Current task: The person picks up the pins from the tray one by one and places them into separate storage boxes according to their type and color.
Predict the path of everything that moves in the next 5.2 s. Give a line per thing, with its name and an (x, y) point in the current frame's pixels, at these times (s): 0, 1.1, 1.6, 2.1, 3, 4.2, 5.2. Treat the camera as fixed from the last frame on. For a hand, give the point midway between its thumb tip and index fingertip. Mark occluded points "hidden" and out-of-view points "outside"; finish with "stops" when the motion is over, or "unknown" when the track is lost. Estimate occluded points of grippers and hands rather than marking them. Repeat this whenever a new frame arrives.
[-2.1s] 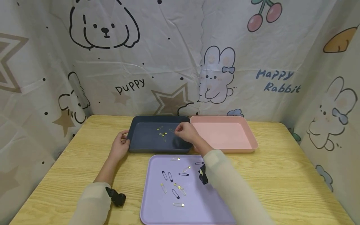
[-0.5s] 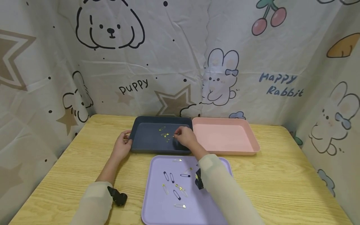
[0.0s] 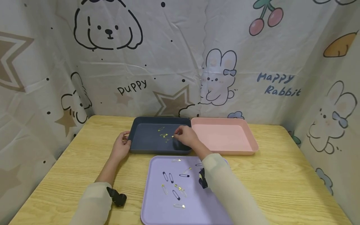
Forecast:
gold safety pin: (187, 170) (187, 170) (187, 170) (187, 170) (187, 170) (189, 164) (185, 134)
right hand: (175, 134) (179, 140) (186, 151) (190, 164) (189, 167) (191, 161) (190, 136)

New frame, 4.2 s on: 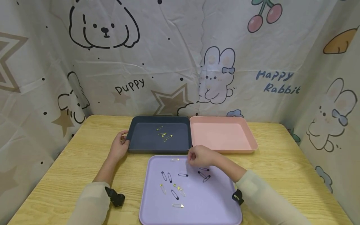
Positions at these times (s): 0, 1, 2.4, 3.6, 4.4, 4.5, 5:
gold safety pin: (187, 163) (183, 133) (175, 122) (171, 126) (173, 130) stops
right hand: (189, 161) (188, 135) (179, 125) (175, 127) (177, 125) stops

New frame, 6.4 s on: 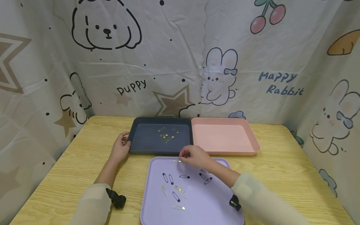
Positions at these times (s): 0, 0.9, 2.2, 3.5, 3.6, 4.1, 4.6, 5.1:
gold safety pin: (177, 161) (177, 162) (175, 154) (162, 140) (161, 139) (158, 138) (158, 136) (155, 139)
right hand: (179, 157) (179, 161) (180, 156) (166, 141) (165, 140) (162, 139) (162, 137) (158, 137)

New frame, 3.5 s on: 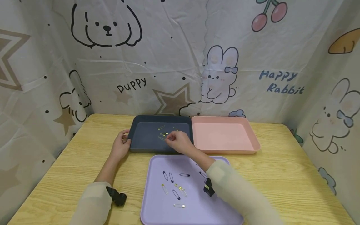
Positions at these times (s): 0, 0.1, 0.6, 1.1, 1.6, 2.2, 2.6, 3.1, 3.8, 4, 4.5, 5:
gold safety pin: (162, 138) (161, 137) (158, 136) (158, 135) (155, 137) stops
right hand: (166, 140) (165, 139) (162, 138) (162, 136) (158, 135) (165, 135) (168, 136) (172, 143) (178, 170) (182, 180) (183, 187) (183, 186)

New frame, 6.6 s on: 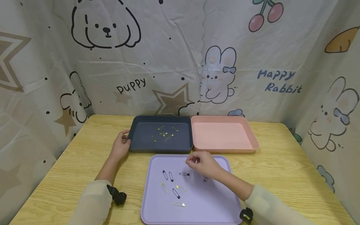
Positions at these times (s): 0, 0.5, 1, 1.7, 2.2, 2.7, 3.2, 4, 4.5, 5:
gold safety pin: (184, 162) (183, 150) (182, 137) (174, 124) (169, 121) (170, 124) (170, 124) (172, 128) stops
right hand: (187, 162) (187, 152) (185, 139) (176, 125) (172, 123) (172, 125) (172, 126) (174, 127) (175, 128) (178, 135)

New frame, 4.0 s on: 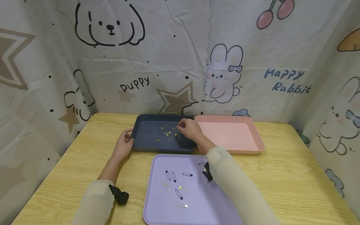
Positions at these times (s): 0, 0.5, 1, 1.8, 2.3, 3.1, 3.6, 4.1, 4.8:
gold safety pin: (184, 189) (184, 189) (184, 189) (184, 189) (184, 189) (184, 189) (182, 190) (184, 180) (187, 152)
right hand: (178, 126) (179, 128) (181, 135) (184, 157) (184, 178) (185, 190) (186, 187) (189, 178) (190, 154)

